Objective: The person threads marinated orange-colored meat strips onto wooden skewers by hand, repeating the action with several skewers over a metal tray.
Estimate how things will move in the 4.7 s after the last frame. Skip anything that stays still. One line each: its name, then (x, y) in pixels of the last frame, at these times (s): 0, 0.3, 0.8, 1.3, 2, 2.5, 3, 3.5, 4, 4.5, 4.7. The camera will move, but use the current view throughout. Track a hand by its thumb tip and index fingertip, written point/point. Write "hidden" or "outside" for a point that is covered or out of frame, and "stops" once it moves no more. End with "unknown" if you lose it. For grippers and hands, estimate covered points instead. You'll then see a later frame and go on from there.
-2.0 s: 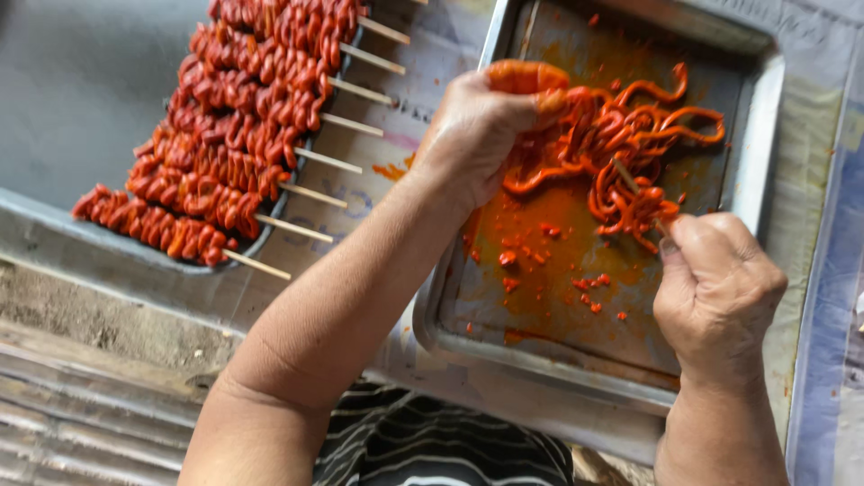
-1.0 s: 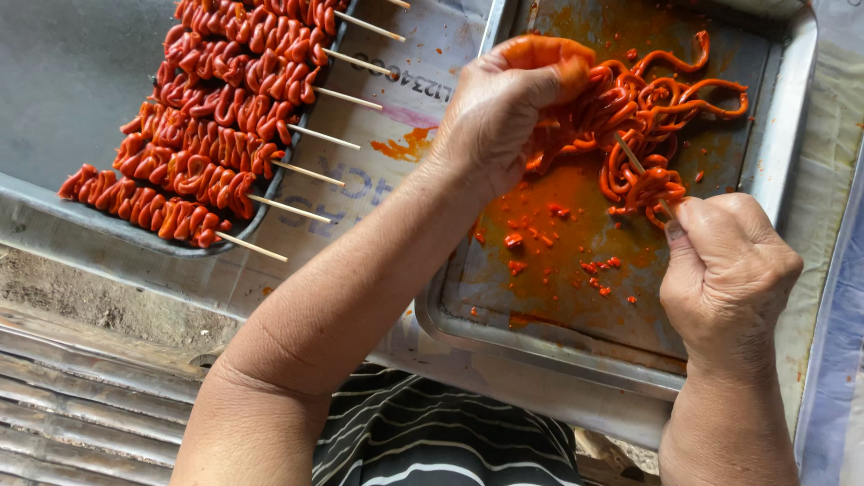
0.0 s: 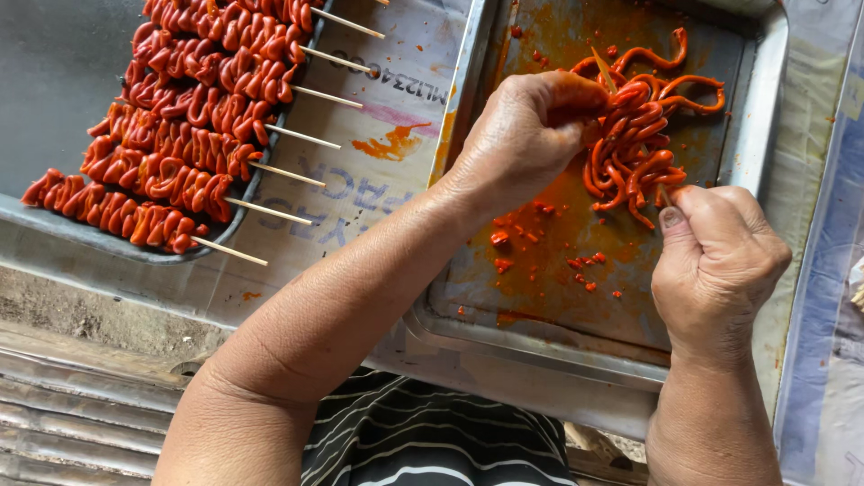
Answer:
wooden skewer: (635, 136) (626, 130) (651, 124) (622, 142) (610, 149) (606, 152) (618, 154) (621, 148) (613, 150) stops
orange marinated meat strip: (629, 132) (622, 133) (646, 125) (616, 135) (608, 133) (601, 141) (609, 145) (615, 140) (605, 141) stops
left hand: (590, 118)/(609, 91) (592, 112)/(601, 91) (621, 175)/(627, 171) (571, 99)/(593, 79) (553, 63)/(572, 64) (543, 60)/(559, 63) (562, 81)/(577, 92) (558, 50)/(552, 77) (551, 59)/(559, 48) (560, 62)/(558, 57) (559, 69)/(560, 63)
right hand: (668, 203)/(675, 204) (659, 201)/(668, 204) (675, 198)/(679, 197) (655, 210)/(662, 201) (647, 217)/(653, 210) (645, 214)/(648, 211) (669, 219)/(667, 221) (661, 213)/(665, 215) stops

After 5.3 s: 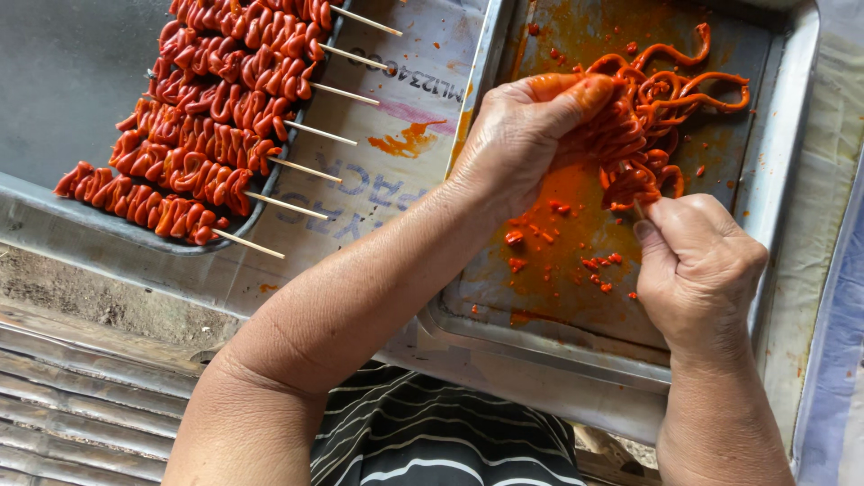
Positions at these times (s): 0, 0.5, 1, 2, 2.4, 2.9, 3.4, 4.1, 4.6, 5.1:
wooden skewer: (614, 157) (625, 158) (625, 142) (600, 135) (589, 148) (591, 152) (590, 171) (586, 143) (590, 148) (585, 150)
orange marinated meat strip: (616, 142) (627, 142) (625, 122) (604, 122) (596, 138) (595, 149) (597, 145) (602, 161) stops
left hand: (597, 79)/(616, 78) (609, 99)/(623, 91) (632, 120)/(646, 93) (605, 106)/(607, 89) (600, 129)/(601, 106) (615, 168)/(617, 150) (552, 89)/(580, 94) (605, 166)/(612, 152) (616, 193)/(620, 166) (613, 172)/(616, 151)
right hand: (646, 216)/(650, 212) (653, 220)/(661, 210) (662, 213)/(661, 212) (641, 210)/(643, 204) (638, 216)/(634, 203) (631, 214)/(628, 205) (626, 216)/(630, 213) (627, 218)/(629, 209) stops

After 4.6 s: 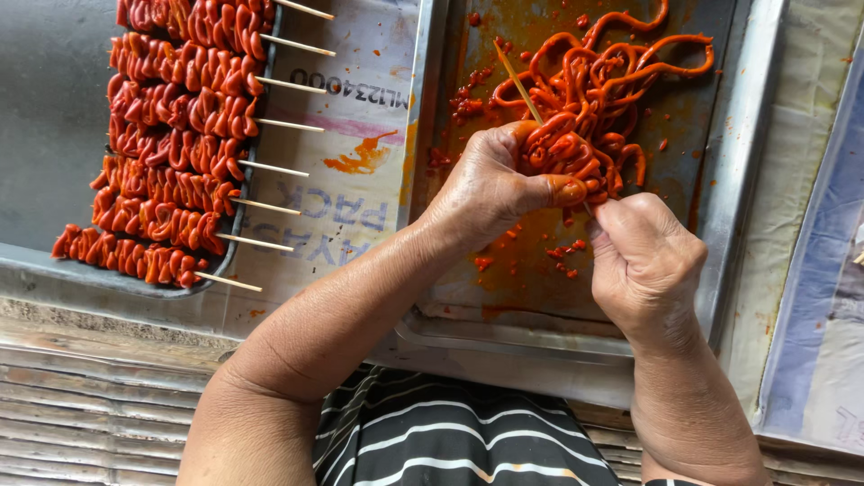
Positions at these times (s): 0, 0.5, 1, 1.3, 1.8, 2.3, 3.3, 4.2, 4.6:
wooden skewer: (548, 135) (543, 136) (543, 145) (535, 146) (534, 136) (530, 133) (563, 114) stops
orange marinated meat strip: (567, 155) (562, 154) (567, 162) (560, 165) (553, 152) (547, 148) (567, 121) (571, 119) (577, 134)
left hand: (581, 185)/(590, 146) (573, 167)/(582, 133) (558, 151)/(566, 128) (558, 150)/(564, 131) (552, 148)/(562, 120) (560, 179)/(570, 139) (562, 181)/(570, 201) (542, 167)/(551, 167) (498, 118)/(526, 102)
right hand: (594, 213)/(595, 205) (598, 215)/(598, 206) (593, 218)/(595, 215) (591, 218)/(591, 211) (594, 217)/(594, 216) (587, 213)/(589, 215) (596, 200)/(601, 204) (588, 203)/(590, 206) (607, 208)/(612, 209)

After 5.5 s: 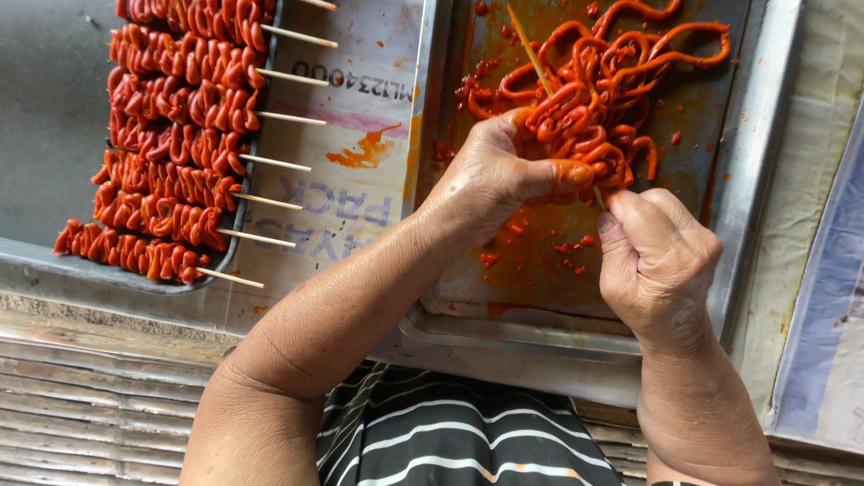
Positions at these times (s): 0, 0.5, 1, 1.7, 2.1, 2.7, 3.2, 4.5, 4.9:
wooden skewer: (559, 112) (557, 115) (754, 75) (846, 62) outside (736, 60) (639, 100) (630, 93) (626, 90)
orange marinated meat strip: (574, 132) (571, 135) (751, 78) (846, 71) outside (741, 92) (651, 126) (648, 120) (642, 117)
left hand: (585, 164)/(594, 119) (575, 169)/(593, 131) (488, 46)/(490, 25) (559, 65)/(559, 63) outside (581, 57)/(584, 20) outside outside outside
right hand: (609, 206)/(610, 199) (610, 212)/(605, 200) (745, 194)/(740, 188) (818, 199)/(818, 189) outside (774, 196)/(781, 199) (713, 204)/(721, 206) (687, 205)/(701, 211) (686, 205)/(700, 206)

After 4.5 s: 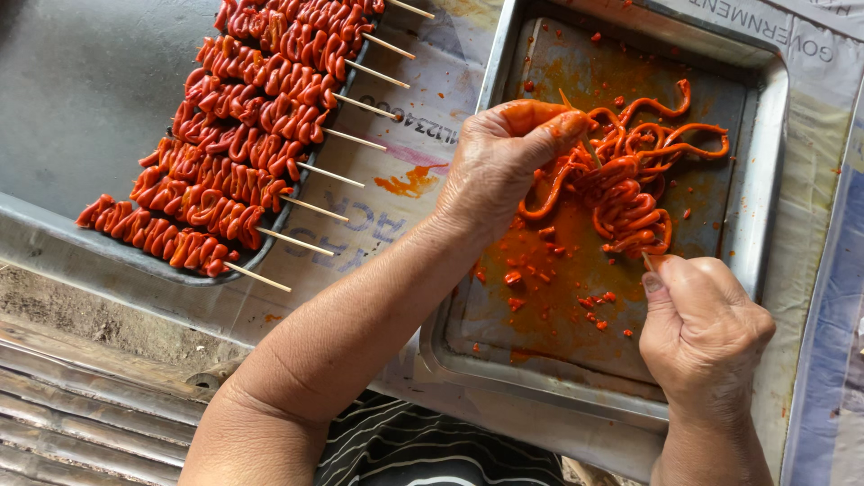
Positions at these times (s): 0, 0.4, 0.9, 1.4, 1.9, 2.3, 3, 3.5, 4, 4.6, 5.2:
wooden skewer: (607, 186) (604, 185) (608, 179) (619, 185) (628, 189) (616, 189) (616, 200) (606, 184) (612, 186) (620, 191) (638, 194)
left hand: (569, 120)/(575, 124) (548, 102)/(559, 107) (542, 79)/(556, 89) (560, 95)/(569, 94) (544, 98)/(550, 83) (543, 91)/(547, 71) (561, 131)/(561, 114) (539, 86)/(551, 131) (538, 90)/(553, 88) (548, 108)/(559, 106) (559, 122)/(571, 104)
right hand: (650, 267)/(661, 269) (649, 268)/(659, 265) (652, 267)/(661, 266) (667, 262)/(676, 259) (667, 257)/(679, 261) (663, 260)/(672, 262) (667, 269)/(675, 271) (661, 260)/(668, 259) (661, 265)/(670, 257) (680, 257)/(683, 258) (681, 263)/(682, 258)

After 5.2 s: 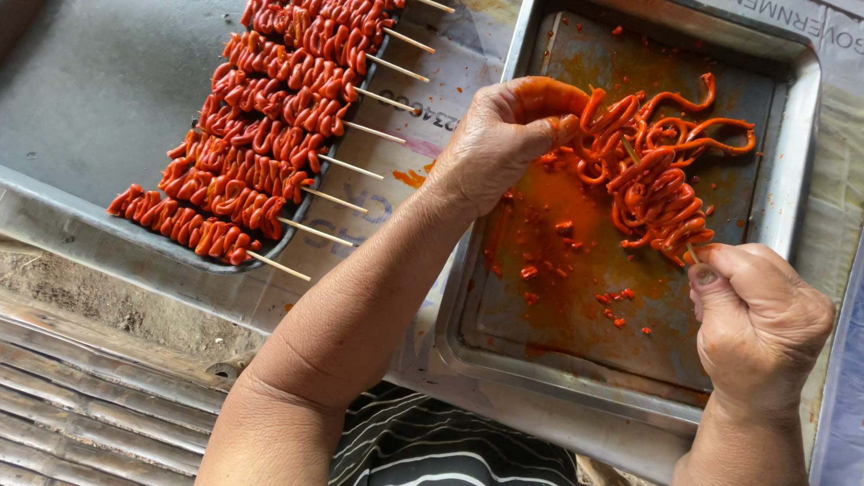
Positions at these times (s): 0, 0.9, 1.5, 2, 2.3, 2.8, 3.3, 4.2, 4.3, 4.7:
wooden skewer: (655, 193) (646, 196) (639, 195) (633, 197) (630, 197) (670, 164) (658, 172) (656, 158) (654, 162) (612, 181)
orange marinated meat strip: (653, 193) (634, 186) (628, 186) (624, 190) (622, 191) (666, 168) (655, 167) (654, 161) (653, 167) (613, 178)
left hand: (577, 119)/(589, 102) (544, 85)/(556, 66) (551, 89)/(557, 71) (552, 92)/(553, 75) (570, 107)/(568, 99) (603, 170)/(615, 151) (572, 126)/(593, 90) (576, 110)/(574, 141) (593, 140)/(593, 181) (545, 100)/(562, 98)
right hand: (697, 263)/(699, 258) (690, 261)/(689, 256) (686, 263)/(689, 261) (685, 264)/(685, 260) (678, 261)/(682, 263) (705, 259)/(707, 256) (699, 256)/(699, 256) (687, 256)/(689, 254) (690, 256)/(689, 254) (659, 258)/(665, 259)

